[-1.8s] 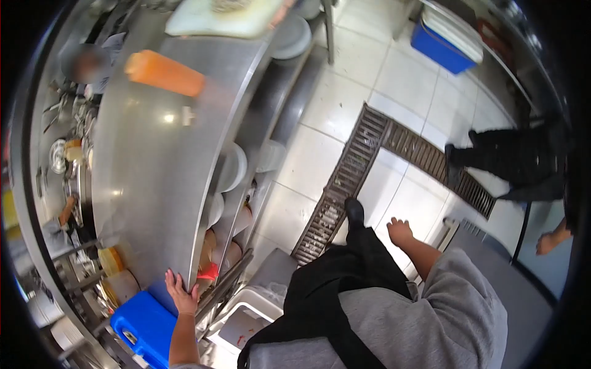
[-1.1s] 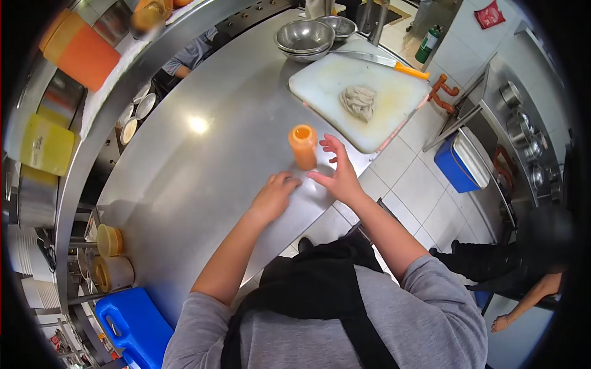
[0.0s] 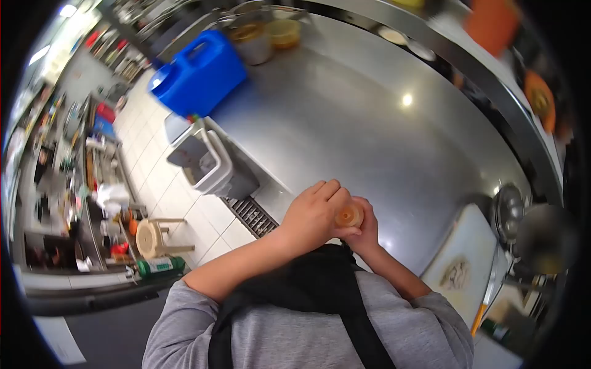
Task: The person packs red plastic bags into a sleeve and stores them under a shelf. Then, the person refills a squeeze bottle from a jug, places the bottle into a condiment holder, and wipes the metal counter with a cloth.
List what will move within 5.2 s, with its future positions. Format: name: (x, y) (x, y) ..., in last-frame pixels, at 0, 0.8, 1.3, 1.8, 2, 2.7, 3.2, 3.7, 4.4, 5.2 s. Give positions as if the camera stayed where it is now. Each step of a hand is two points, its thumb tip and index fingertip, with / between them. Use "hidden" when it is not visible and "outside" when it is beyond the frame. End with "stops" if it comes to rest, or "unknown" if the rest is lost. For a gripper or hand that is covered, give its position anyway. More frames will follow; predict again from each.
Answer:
orange sauce squeeze bottle: (349, 217) (130, 219) (91, 191) (82, 169) (78, 164) (72, 175) (67, 192) (72, 194) (62, 182) (60, 205)
translucent nozzle cap: (348, 215) (134, 218) (93, 192) (83, 168) (79, 163) (73, 171) (66, 187) (70, 190) (61, 177) (58, 205)
left hand: (354, 230)/(346, 203) (112, 223)/(102, 203) (81, 184)/(78, 187) (72, 168)/(72, 170) (70, 164)/(69, 165) (79, 193)/(78, 196) (78, 199)/(79, 200) (76, 202)/(77, 200) (79, 202)/(79, 201) (80, 198)/(77, 199)
right hand: (330, 229)/(351, 199) (130, 229)/(124, 213) (93, 196)/(86, 188) (83, 176)/(80, 173) (79, 171)/(78, 169) (72, 178)/(71, 176) (67, 194)/(65, 192) (71, 196)/(69, 192) (62, 183)/(61, 180) (60, 205)/(59, 205)

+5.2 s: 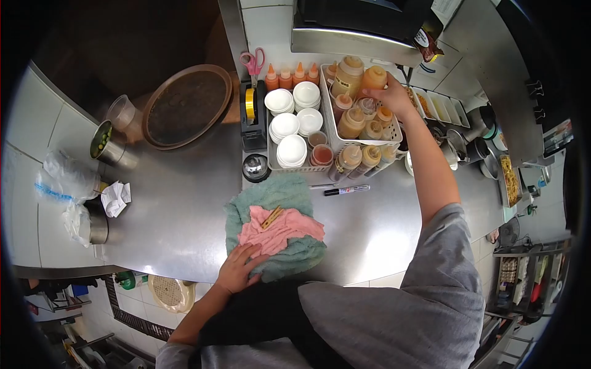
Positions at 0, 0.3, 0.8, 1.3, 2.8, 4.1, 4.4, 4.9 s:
pink cloth: (280, 229) (280, 229) (280, 229) (280, 229) (280, 229) (268, 243) (271, 245) (267, 263)
wooden clothespin: (272, 218) (272, 218) (272, 218) (272, 218) (272, 218) (293, 218) (309, 241) (387, 289)
left hand: (259, 274)/(267, 256) (258, 275)/(266, 256) (258, 274)/(267, 255) (258, 274)/(266, 255) (251, 270)/(258, 258) (255, 254)/(255, 248) (269, 261)/(270, 254) (237, 215)/(256, 215)
right hand: (365, 90)/(374, 74) (365, 96)/(369, 91) (371, 114)/(363, 92) (377, 99)/(380, 90) (361, 118)/(367, 108) (288, 233)/(289, 230) (301, 256)/(301, 251) (385, 296)/(380, 291)

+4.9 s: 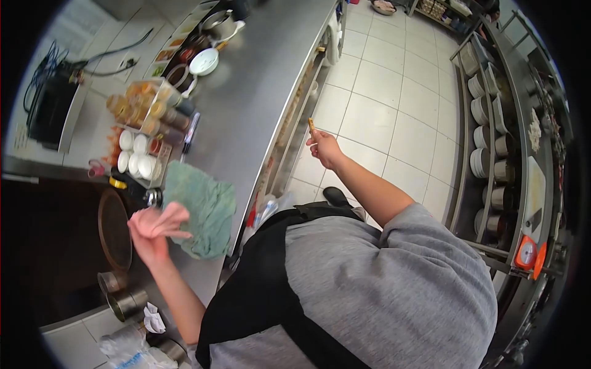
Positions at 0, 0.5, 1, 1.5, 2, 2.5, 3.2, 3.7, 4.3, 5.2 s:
pink cloth: (162, 222) (223, 187) (242, 175) (224, 158) (245, 150) (235, 151) (229, 147) stops
green towel: (199, 208) (199, 208) (199, 208) (199, 208) (199, 208) (194, 212) (168, 222) (212, 236) (215, 240) (173, 282)
wooden clothespin: (311, 125) (319, 66) hidden hidden hidden hidden hidden hidden hidden hidden
left hand: (129, 222)/(137, 211) (146, 197)/(165, 186) (188, 179)/(206, 174) (148, 179)/(167, 168) (242, 196)/(247, 191) (211, 211)/(198, 206) (157, 273)/(151, 266) (202, 295)/(201, 279) (185, 312)/(180, 308) (155, 284)/(147, 293)
right hand: (312, 131)/(305, 133) (323, 62)/(321, 67) (330, 53)/(332, 59) (229, 119)/(225, 119) (277, 122)/(275, 122) (237, 171)/(218, 162) (151, 175)/(148, 178) (217, 226)/(209, 223) (228, 166)/(222, 167) (215, 175)/(207, 164)

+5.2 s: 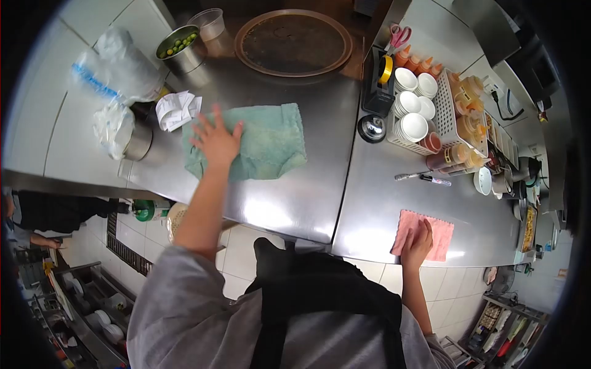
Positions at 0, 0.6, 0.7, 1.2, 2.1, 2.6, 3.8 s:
green towel: (248, 141) (234, 96) (236, 96) (310, 169) (299, 59) (331, 86) (225, 107)
round brown serving tray: (294, 43) (294, 43) (294, 43) (294, 43) (284, 8) (274, 16) (225, 28)
left hand: (249, 127)/(227, 108) (234, 62)/(210, 57) (249, 72)/(235, 56) (340, 188)/(344, 157) (264, 2)/outside (264, 20)/(264, 17) (162, 86)/(163, 87)
right hand: (412, 230)/(422, 221) (412, 227)/(421, 220) (412, 227)/(420, 219) (411, 222)/(420, 213) (278, 43)/(295, 34) (329, 65)/(346, 57) (208, 102)/(220, 79)

